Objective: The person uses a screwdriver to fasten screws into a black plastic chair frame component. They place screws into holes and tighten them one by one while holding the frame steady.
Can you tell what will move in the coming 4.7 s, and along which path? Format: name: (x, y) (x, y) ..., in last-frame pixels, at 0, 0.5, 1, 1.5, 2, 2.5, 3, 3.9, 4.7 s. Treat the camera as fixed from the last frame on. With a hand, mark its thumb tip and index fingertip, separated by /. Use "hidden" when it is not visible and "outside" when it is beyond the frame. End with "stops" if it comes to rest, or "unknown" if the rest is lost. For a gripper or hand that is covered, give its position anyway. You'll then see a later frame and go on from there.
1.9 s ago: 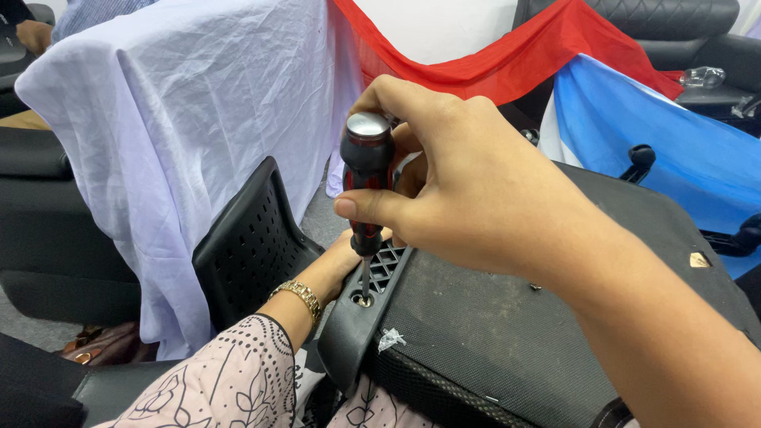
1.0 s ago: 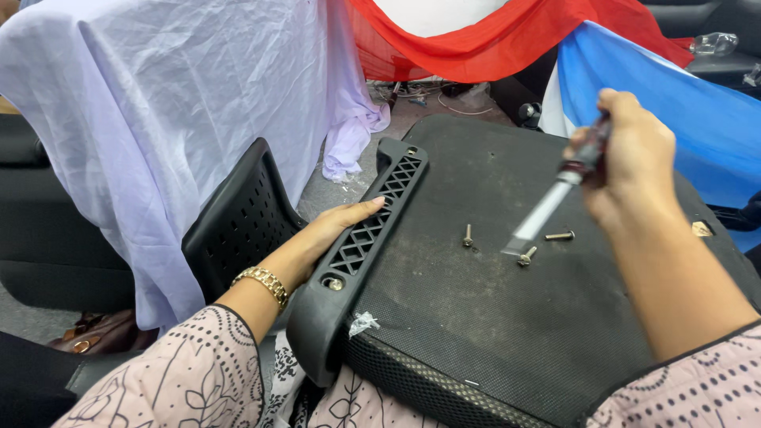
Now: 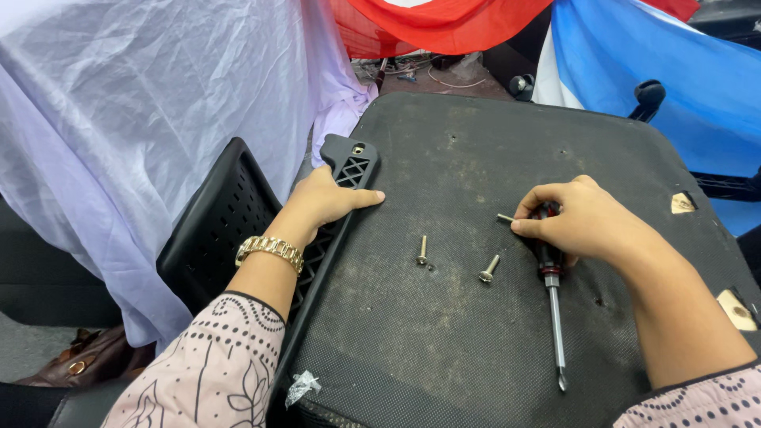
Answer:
black plastic lattice armrest: (321, 244) (322, 247) (319, 244) (322, 257) (316, 254) (320, 256) (317, 261) (323, 264) (325, 268)
silver screw: (508, 220) (498, 177) (495, 146) (505, 132) (421, 193) (372, 245) (418, 254) (320, 236) hidden
left hand: (375, 200)/(342, 182) (372, 208)/(324, 180) (355, 202)/(326, 193) (359, 212)/(325, 187) (278, 158)/(297, 167) (346, 277)/(295, 217) (342, 279)/(297, 217) (348, 281)/(294, 226) (352, 284)/(298, 226)
right hand: (513, 225)/(523, 227) (506, 192)/(506, 195) (493, 157)/(494, 159) (508, 144)/(506, 144) (424, 201)/(411, 195) (377, 288)/(366, 250) (419, 284)/(406, 267) (329, 219)/(334, 231) (329, 242)/(333, 231)

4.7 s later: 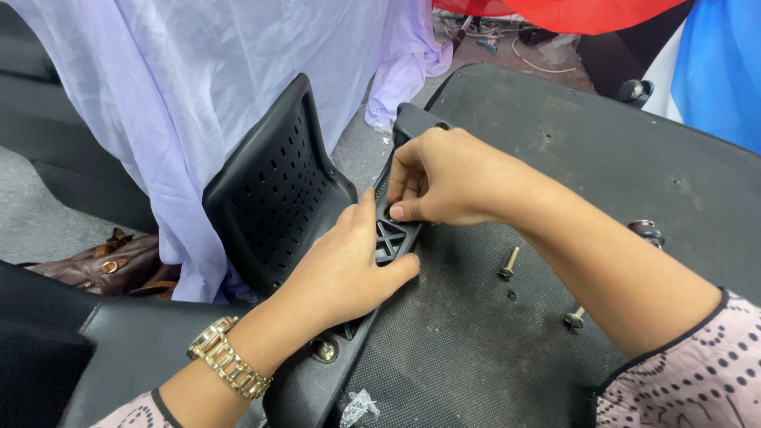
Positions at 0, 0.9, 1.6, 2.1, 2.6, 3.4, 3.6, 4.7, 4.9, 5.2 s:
red and black screwdriver: (646, 235) (641, 311) (569, 127) (525, 60) (504, 76) (494, 73) (480, 71) (483, 60) (482, 57) (457, 66)
black plastic lattice armrest: (388, 240) (390, 230) (386, 236) (386, 235) (389, 233) (393, 237) (395, 238) (394, 226) stops
silver screw: hidden (387, 211) (401, 206) stops
left hand: (413, 264)/(361, 186) (401, 213)/(388, 207) (408, 214)/(394, 202) (405, 208)/(393, 202) (406, 210)/(393, 203) (407, 213)/(394, 206) (408, 214)/(394, 206) (429, 241)/(372, 191) (426, 243)/(377, 207) (426, 245)/(375, 193)
right hand: (399, 213)/(403, 201) (586, 250)/(627, 248) (657, 30)/(604, 59) (571, 11)/(581, 7) (522, 24)/outside (490, 29)/outside (439, 31)/outside outside outside outside

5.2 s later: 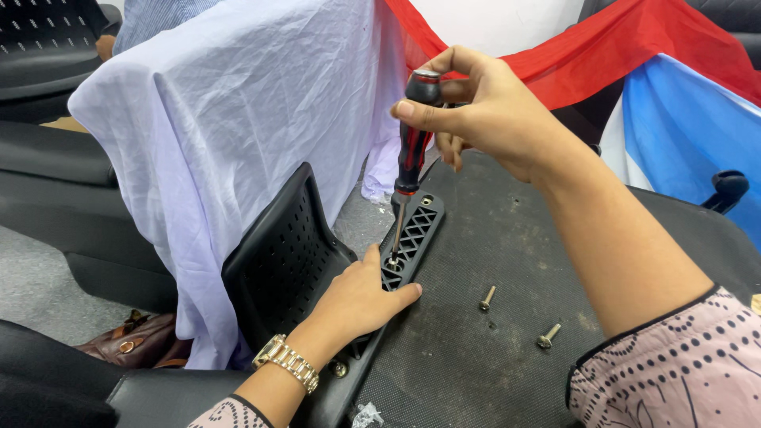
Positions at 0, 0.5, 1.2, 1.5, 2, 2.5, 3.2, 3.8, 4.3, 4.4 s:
red and black screwdriver: (409, 169) (406, 169) (420, 165) (422, 164) (415, 165) (420, 164) stops
left hand: (416, 293)/(370, 250) (421, 298)/(375, 245) (427, 313)/(371, 243) (427, 312)/(373, 243) (427, 310)/(373, 243) (425, 310)/(372, 240) (421, 291)/(374, 251) (418, 298)/(385, 248) stops
right hand: (407, 112)/(418, 86) (391, 121)/(420, 86) (421, 118)/(433, 71) (435, 105)/(426, 68) (423, 107)/(416, 68) (431, 109)/(418, 68) (434, 104)/(431, 73) (445, 105)/(444, 75) (436, 112)/(432, 75) (426, 112)/(440, 75)

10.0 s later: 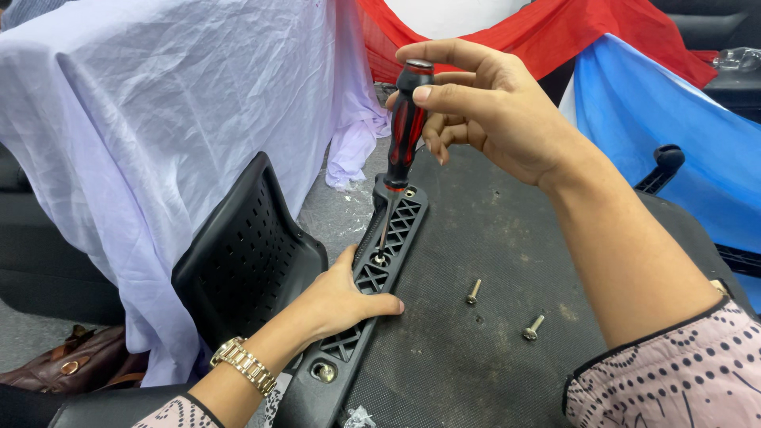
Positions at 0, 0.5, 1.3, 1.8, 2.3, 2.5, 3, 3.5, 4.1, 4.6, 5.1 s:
left hand: (398, 309)/(364, 251) (398, 310)/(363, 250) (398, 310)/(363, 250) (399, 311)/(360, 248) (398, 312)/(361, 250) (398, 311)/(360, 249) (398, 311)/(363, 248) (398, 311)/(359, 248) (402, 309)/(361, 248) (413, 301)/(362, 249) (405, 300)/(359, 245)
right hand: (420, 97)/(405, 58) (420, 96)/(404, 58) (414, 96)/(416, 69) (417, 75)/(407, 69) (413, 77)/(406, 65) (422, 77)/(402, 54) (423, 78)/(406, 58) (413, 83)/(393, 57) (410, 77)/(385, 55) (403, 92)/(384, 62) (397, 104)/(388, 58)

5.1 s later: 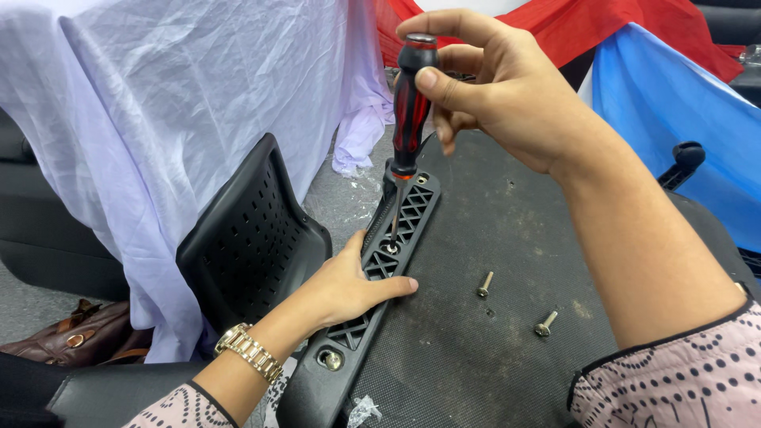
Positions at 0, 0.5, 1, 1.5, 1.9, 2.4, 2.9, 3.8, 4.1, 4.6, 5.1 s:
left hand: (414, 288)/(368, 232) (407, 285)/(362, 231) (407, 295)/(364, 233) (406, 296)/(361, 231) (405, 296)/(360, 232) (405, 296)/(358, 232) (414, 289)/(365, 233) (404, 296)/(360, 233) (404, 297)/(362, 235) (412, 303)/(362, 235) (407, 304)/(359, 235)
right hand: (417, 83)/(409, 35) (421, 90)/(410, 43) (420, 90)/(411, 40) (423, 87)/(415, 43) (429, 85)/(415, 44) (443, 57)/(411, 50) (433, 59)/(414, 42) (414, 87)/(424, 58) (438, 68)/(409, 41) (426, 84)/(396, 52) (423, 80)/(400, 54)

